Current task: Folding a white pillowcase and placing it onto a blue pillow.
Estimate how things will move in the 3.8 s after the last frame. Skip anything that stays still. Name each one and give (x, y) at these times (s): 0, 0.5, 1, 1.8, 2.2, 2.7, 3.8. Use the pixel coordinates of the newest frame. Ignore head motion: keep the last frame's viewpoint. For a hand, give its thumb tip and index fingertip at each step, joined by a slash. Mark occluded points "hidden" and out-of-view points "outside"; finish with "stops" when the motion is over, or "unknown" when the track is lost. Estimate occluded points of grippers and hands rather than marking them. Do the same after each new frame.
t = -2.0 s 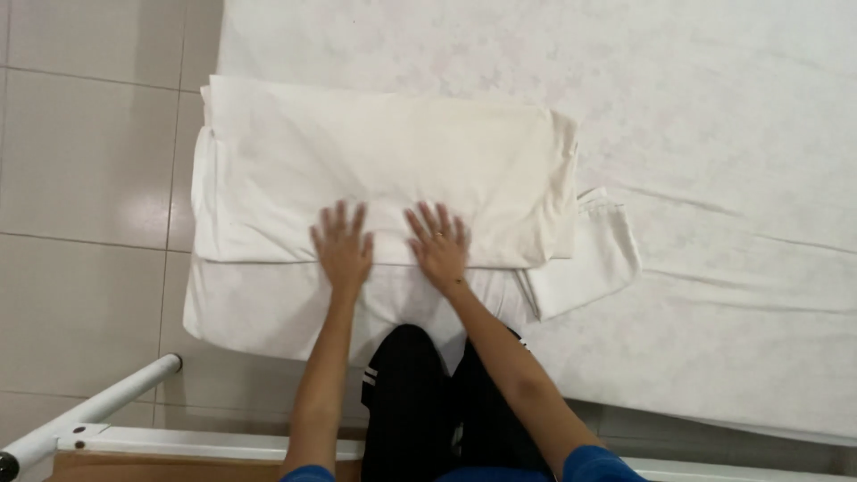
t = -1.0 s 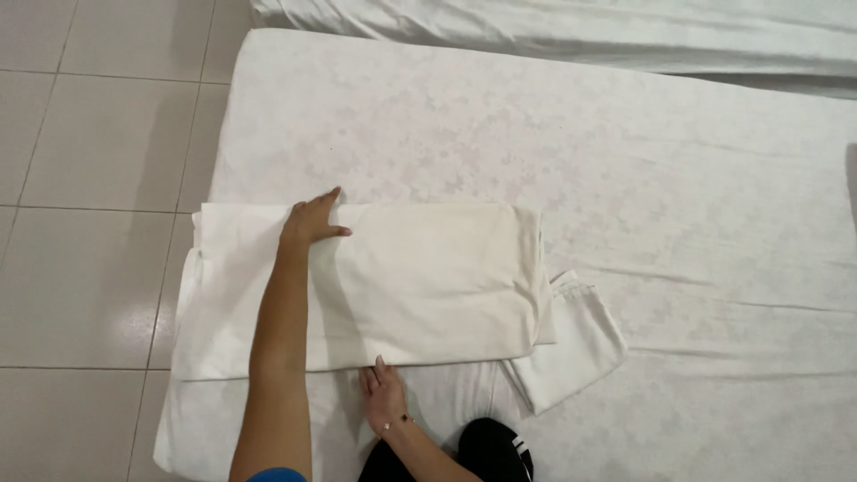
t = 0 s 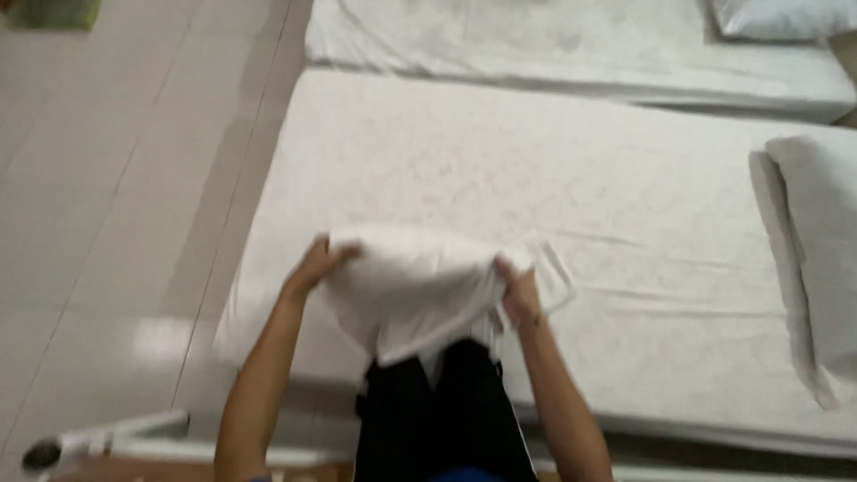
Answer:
large cream folded sheet: (415, 284) (462, 316) (446, 375) (443, 384) (432, 405) (442, 426) (433, 429)
left hand: (359, 247)/(339, 242) (369, 408)/(380, 412) (359, 389)/(364, 402) (365, 460)/(367, 465) outside (339, 437)/(338, 437) (367, 349)/(360, 347)
right hand: (500, 260)/(495, 255) (531, 378)/(529, 363) (533, 336)/(525, 339) (538, 417)/(539, 402) (533, 446)/(534, 419) (537, 413)/(541, 394) (482, 332)/(485, 332)

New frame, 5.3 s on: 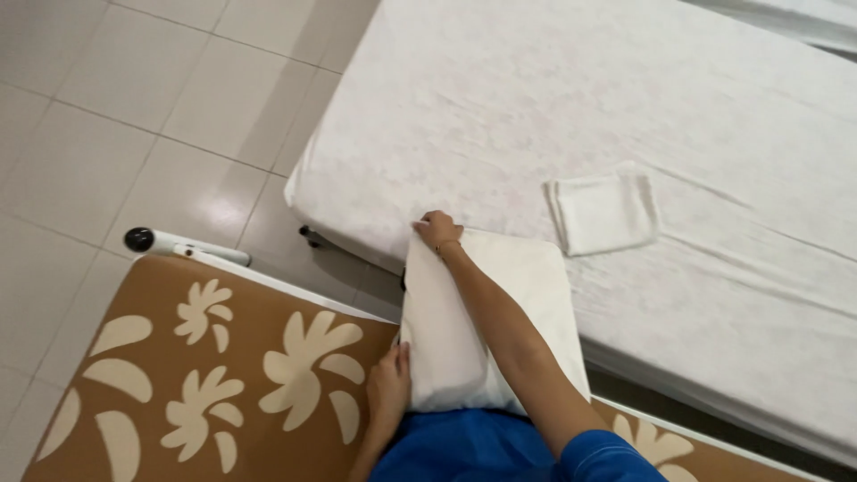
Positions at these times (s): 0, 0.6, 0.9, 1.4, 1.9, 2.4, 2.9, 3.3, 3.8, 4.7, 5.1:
large cream folded sheet: (471, 321) (471, 316) (482, 300) (498, 305) (495, 308) (499, 340) (497, 335) (492, 333) (496, 326) (497, 337) (499, 334)
left hand: (405, 344)/(406, 350) (408, 337)/(395, 321) (519, 346)/(526, 320) (520, 339)/(523, 322) (517, 338)/(519, 328) (554, 247)/(534, 250) (466, 223)/(458, 226) (434, 238)/(426, 231) (429, 230)/(419, 230) (428, 236)/(421, 240) (428, 234)/(419, 240)
right hand: (417, 221)/(423, 219) (468, 209)/(471, 213) (523, 226)/(524, 229) (517, 235)/(516, 233) (544, 206)/(547, 213) (563, 290)/(578, 277) (570, 289)/(576, 273) (495, 240)/(489, 225) (495, 232)/(499, 237) (536, 247)/(546, 258) (548, 233)/(549, 250)

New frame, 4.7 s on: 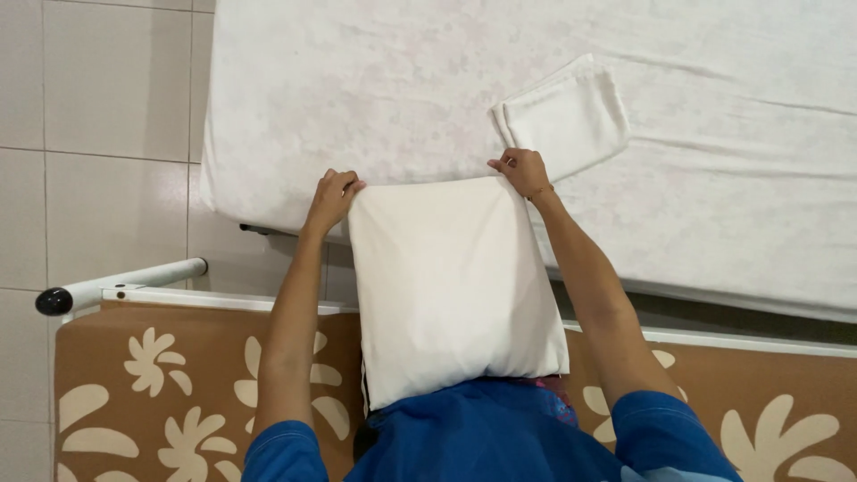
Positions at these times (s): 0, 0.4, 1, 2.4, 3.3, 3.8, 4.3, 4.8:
large cream folded sheet: (453, 284) (453, 282) (453, 288) (443, 261) (443, 261) (443, 261) (448, 260) (444, 249)
left hand: (364, 183)/(358, 188) (362, 181)/(355, 190) (366, 186)/(361, 191) (428, 257)/(423, 226) (402, 180)/(370, 157) (431, 192)/(418, 168) (416, 187)/(398, 164) (381, 297)/(352, 272)
right hand: (488, 163)/(503, 171) (498, 144)/(504, 162) (522, 196)/(514, 189) (437, 257)/(443, 222) (493, 186)/(515, 158) (462, 189)/(462, 169) (490, 183)/(503, 162) (532, 266)/(552, 241)

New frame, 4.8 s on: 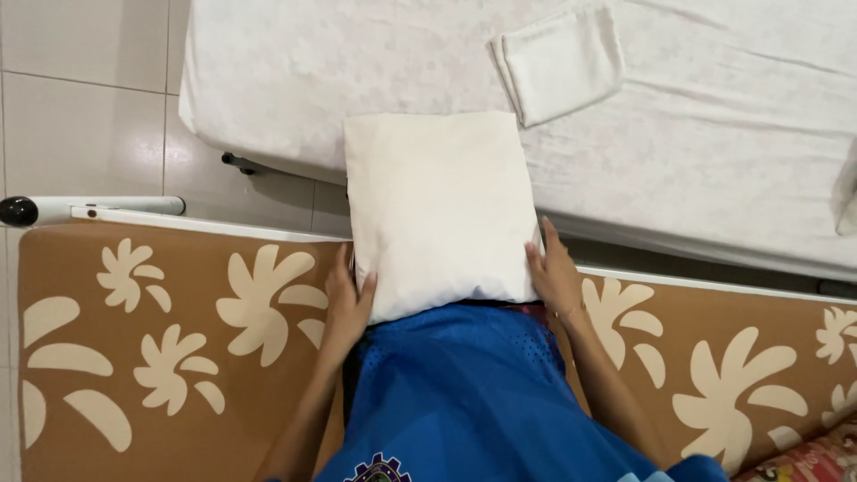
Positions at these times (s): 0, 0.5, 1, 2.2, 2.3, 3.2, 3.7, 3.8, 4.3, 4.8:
large cream folded sheet: (442, 214) (449, 190) (432, 203) (439, 200) (439, 200) (432, 199) (451, 194) (449, 193) (467, 192) (446, 216)
left hand: (375, 272)/(345, 246) (351, 185)/(343, 163) (357, 254)/(359, 248) (408, 260)/(436, 232) (402, 259)/(432, 231) (347, 264)/(361, 255) (436, 250)/(432, 229) (445, 221)/(444, 196) (427, 139)/(413, 113) (382, 190)/(362, 172)
right hand: (527, 243)/(546, 220) (566, 167)/(575, 137) (508, 243)/(502, 231) (475, 264)/(459, 231) (488, 264)/(471, 230) (553, 242)/(512, 213) (561, 202)/(543, 190) (516, 197)/(501, 178) (480, 150)/(475, 126) (493, 161)/(524, 137)

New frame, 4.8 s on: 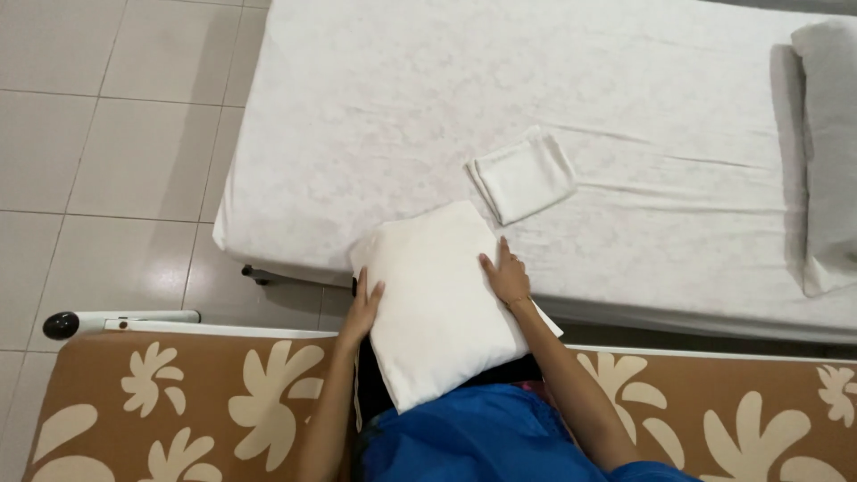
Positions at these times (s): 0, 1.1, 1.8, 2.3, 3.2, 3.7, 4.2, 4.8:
large cream folded sheet: (439, 301) (438, 336) (457, 348) (471, 337) stops
small white pillowcase: (522, 177) (522, 177) (522, 177) (530, 186) (454, 271) (419, 340) (416, 335) (458, 346)
left hand: (381, 281)/(365, 267) (371, 343)/(364, 332) (376, 401)/(363, 392) (412, 353)/(408, 324) (387, 307)/(404, 304) (373, 366)/(369, 349) (373, 368)/(384, 354) (358, 400)/(355, 375)
right hand: (480, 255)/(505, 235) (504, 316)/(498, 283) (520, 361)/(514, 329) (498, 244)/(515, 216) (523, 287)/(496, 277) (467, 385)/(449, 357) (394, 402)/(386, 354) (502, 334)/(505, 357)

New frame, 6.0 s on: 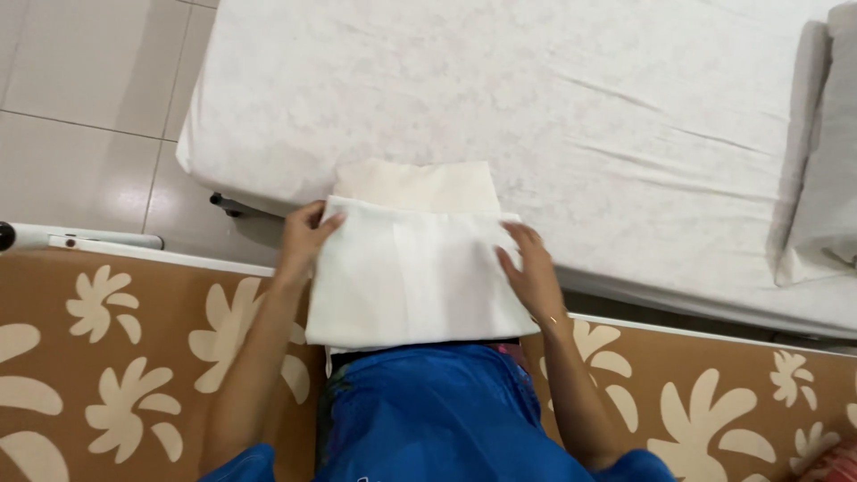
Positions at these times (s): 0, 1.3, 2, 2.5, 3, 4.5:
small white pillowcase: (422, 274) (439, 305) (450, 299) (466, 221) (477, 217) (415, 284)
left hand: (347, 216)/(339, 206) (419, 288)/(423, 277) (400, 308)/(397, 292) (341, 229)/(339, 220) (222, 186)/(202, 169) (453, 302)/(473, 278)
right hand: (496, 250)/(503, 224) (442, 277)/(434, 266) (497, 272)/(483, 263) (598, 138)/(610, 144) (680, 177)/(690, 168) (490, 385)/(478, 386)

